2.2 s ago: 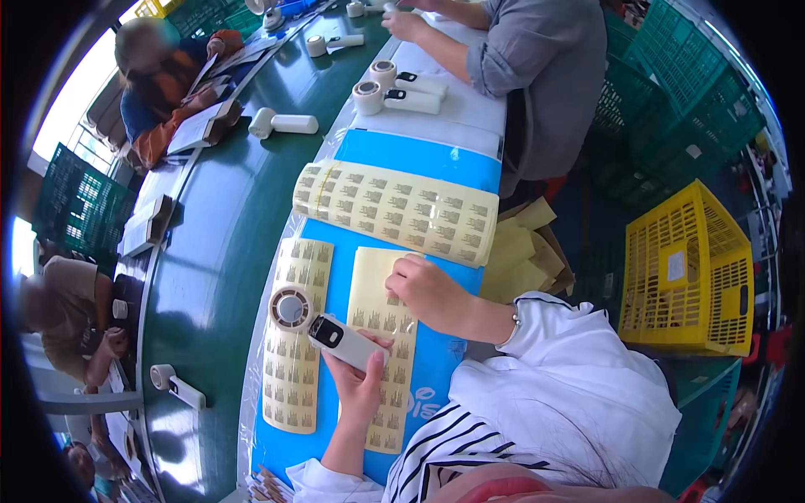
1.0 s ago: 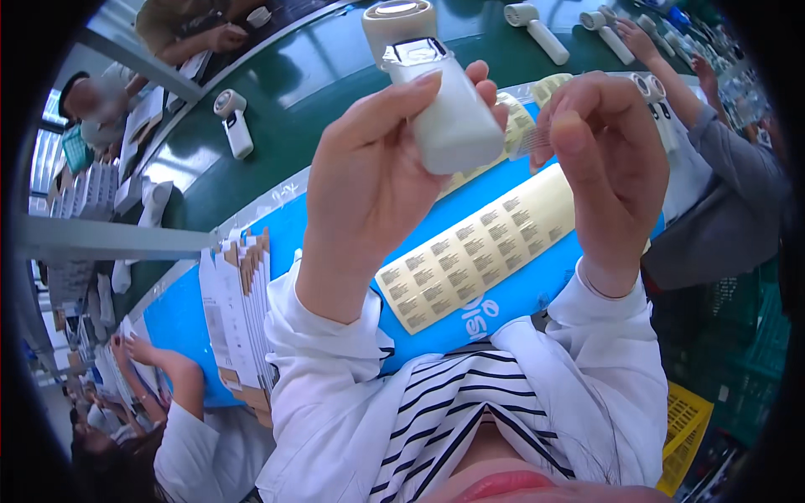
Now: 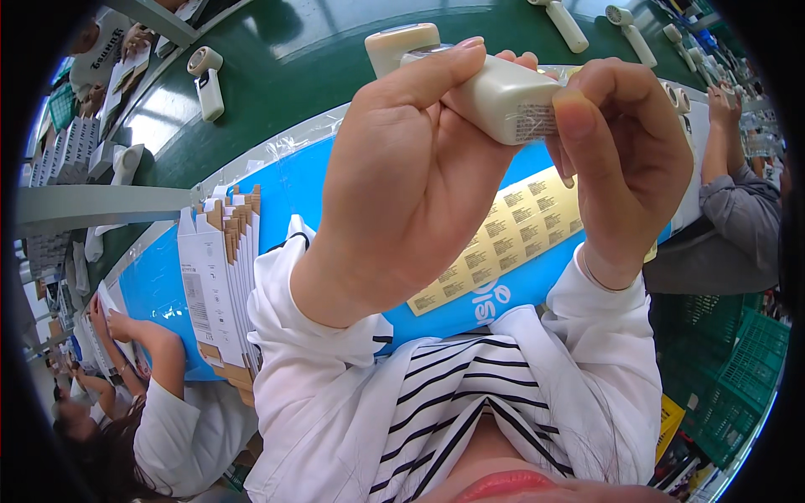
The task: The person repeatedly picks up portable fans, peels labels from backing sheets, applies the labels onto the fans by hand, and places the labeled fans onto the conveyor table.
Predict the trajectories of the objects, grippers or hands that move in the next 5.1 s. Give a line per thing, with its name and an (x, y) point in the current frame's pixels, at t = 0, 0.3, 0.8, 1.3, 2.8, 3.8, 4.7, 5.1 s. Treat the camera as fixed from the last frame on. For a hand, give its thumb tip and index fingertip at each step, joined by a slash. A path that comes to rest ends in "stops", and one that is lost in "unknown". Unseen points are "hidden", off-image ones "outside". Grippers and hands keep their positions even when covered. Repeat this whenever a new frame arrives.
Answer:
white handheld fan: (465, 82) (461, 80) (465, 66) (313, 22) (179, 117) stops
white handheld fan: (562, 21) (562, 21) (562, 21) (562, 21) (497, 159) (504, 144) (571, 57) (503, 61)
small clear printed label: hidden hidden hidden hidden hidden hidden (710, 178) (589, 116)
left hand: (445, 36)/(515, 50) (441, 38)/(504, 49) (484, 40)/(499, 48) (339, 10)/(308, 6) (536, 225)/(535, 186) (520, 212)/(523, 164) (573, 59)/(580, 57) (475, 9)/(526, 23)

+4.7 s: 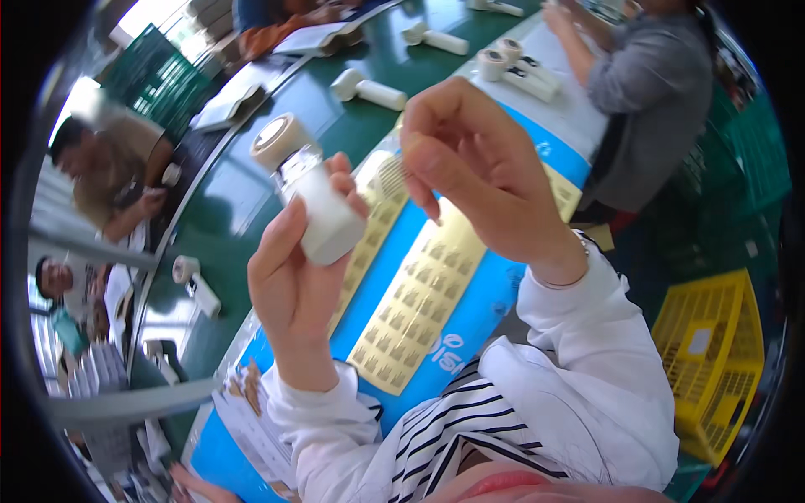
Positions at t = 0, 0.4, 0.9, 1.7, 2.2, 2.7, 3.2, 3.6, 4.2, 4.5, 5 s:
white handheld fan: (306, 186) (183, 302) (217, 282) (235, 262) (151, 317) (204, 224) (230, 239) stops
white handheld fan: (369, 89) (369, 89) (369, 89) (369, 89) (369, 89) (369, 89) (308, 146) (381, 215) (412, 243) stops
small clear printed label: (391, 176) (293, 245) (306, 242) (303, 236) (320, 200) hidden hidden hidden hidden hidden hidden
left hand: (289, 203)/(327, 165) (239, 224)/(266, 201) (252, 219)/(278, 200) (255, 214)/(292, 190) (266, 185)/(285, 178) (251, 186)/(221, 176) (320, 138)/(329, 145) (423, 260)/(397, 217) (445, 285)/(424, 253) stops
right hand: (414, 155)/(412, 145) (298, 231)/(297, 209) (311, 225)/(309, 204) (310, 223)/(305, 201) (376, 150)/(377, 118) (457, 194)/(455, 172) (448, 247)/(441, 228) (459, 208)/(452, 191) (443, 210)/(445, 209) (445, 209)/(445, 207) (446, 215)/(445, 208)

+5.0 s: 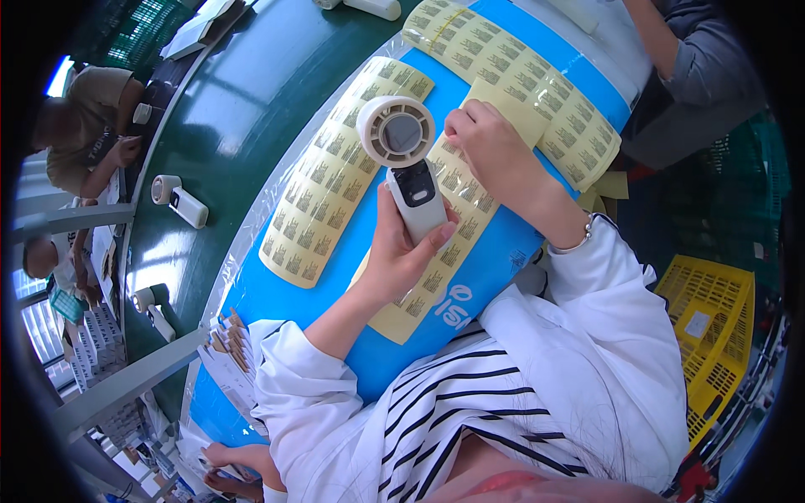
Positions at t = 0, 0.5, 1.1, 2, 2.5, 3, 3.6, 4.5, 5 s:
white handheld fan: (409, 174) (318, 161) (211, 291) (228, 255) (207, 126) (190, 180) stops
white handheld fan: (365, 5) (365, 5) (365, 5) (365, 5) (365, 5) (285, 45) (347, 66) (372, 152) (379, 149)
small clear printed label: (450, 146) (466, 62) (352, 230) (350, 203) hidden hidden hidden hidden hidden
left hand: (453, 227)/(426, 187) (397, 172)/(376, 122) (272, 156)/(322, 125) (281, 149)/(326, 125) (252, 85)/(259, 80) (355, 37)/(335, 28) (399, 116)/(384, 66) (424, 198)/(392, 155) (428, 197)/(400, 158)
right hand: (459, 138)/(459, 129) (478, 66)/(479, 48) (378, 211)/(389, 165) (360, 186)/(373, 141) (452, 92)/(462, 41) (478, 89)/(476, 51) (466, 130)/(460, 116) (449, 153)/(448, 147) (448, 151)/(439, 142)

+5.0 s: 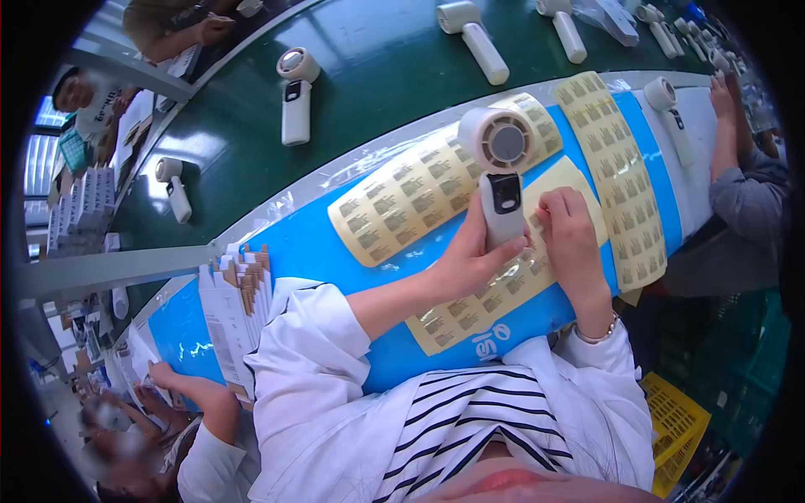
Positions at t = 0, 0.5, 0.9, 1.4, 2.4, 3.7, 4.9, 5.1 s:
white handheld fan: (501, 180) (493, 190) (483, 256) (434, 341) (434, 274) (266, 123) stops
white handheld fan: (474, 41) (474, 41) (474, 41) (474, 41) (474, 41) (379, 75) (496, 191) (497, 188)
small clear printed label: hidden hidden hidden (517, 243) (501, 212) hidden hidden hidden
small clear printed label: hidden hidden hidden hidden hidden hidden (542, 237) (597, 191)
left hand: (520, 242)/(513, 197) (525, 241)/(510, 189) (518, 151)/(543, 148) (477, 158)/(506, 164) (465, 146)/(486, 155) (388, 76)/(397, 83) (510, 233)/(506, 214) (512, 221)/(507, 206)
right hand: (547, 211)/(547, 201) (566, 202)/(569, 200) (631, 233)/(622, 209) (548, 239)/(560, 217) (522, 204)/(533, 186) (573, 210)/(575, 203) (548, 230)/(552, 224) (604, 184)/(607, 182)

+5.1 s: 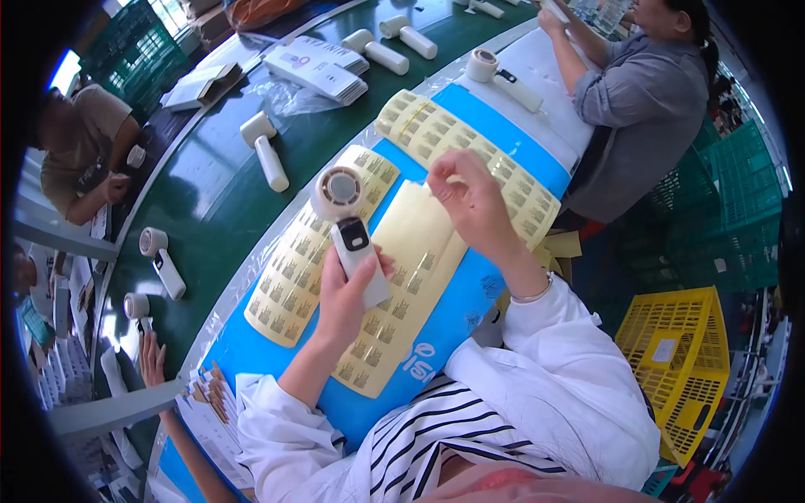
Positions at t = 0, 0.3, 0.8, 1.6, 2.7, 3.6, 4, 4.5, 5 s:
white handheld fan: (352, 234) (308, 225) (290, 265) (251, 201) (174, 247) stops
white handheld fan: (265, 151) (265, 151) (265, 151) hidden (348, 237) (342, 239) (249, 314) (236, 338) (230, 342)
small clear printed label: (429, 189) (362, 244) (352, 257) (289, 222) hidden hidden hidden hidden hidden
small clear printed label: hidden hidden hidden hidden hidden hidden (345, 297) (332, 281) (330, 275)
left hand: (372, 254)/(369, 244) (306, 190)/(344, 182) (301, 213)/(333, 199) (243, 186)/(262, 181) (368, 257)/(373, 249) (375, 245)/(375, 237) (271, 238)/(306, 217) (272, 241)/(310, 222) (279, 238)/(309, 222)
right hand: (432, 179)/(436, 175) (381, 231)/(383, 209) (368, 243)/(370, 225) (371, 215)/(397, 155) (438, 249)/(438, 240) (457, 178)/(462, 170) (356, 283)/(369, 255) (341, 275)/(351, 256) (338, 268)/(347, 248)

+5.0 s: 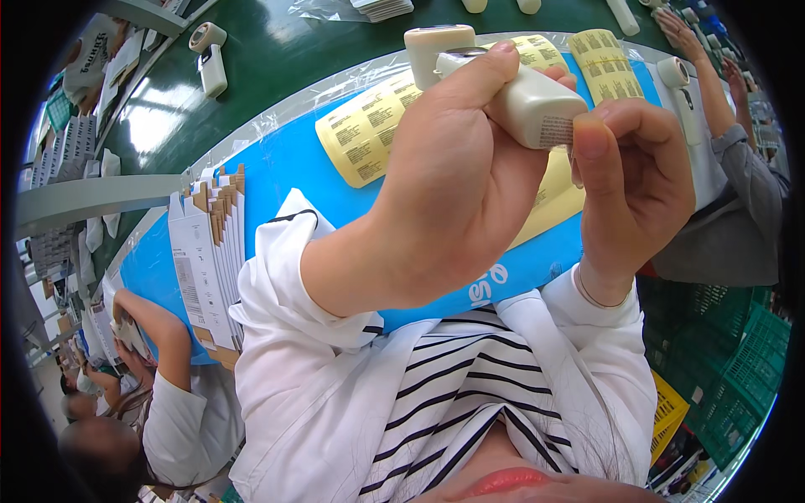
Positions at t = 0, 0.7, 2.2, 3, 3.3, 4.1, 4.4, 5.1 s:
white handheld fan: (493, 84) (394, 32) (163, 103) stops
white handheld fan: (243, 11) (243, 11) (243, 11) (243, 11) (243, 11) (274, 39) (379, 207) (465, 105)
small clear printed label: (556, 131) (450, 62) hidden hidden hidden hidden hidden hidden
left hand: (500, 43)/(528, 58) (394, 7)/(409, 12) unknown
right hand: (585, 132)/(601, 120) (529, 54)/(574, 22) (512, 92)/(513, 91) (503, 103)/(504, 99) (481, 108)/(483, 103) (532, 77)/(527, 73) (574, 75)/(567, 75) (533, 142)/(531, 140)

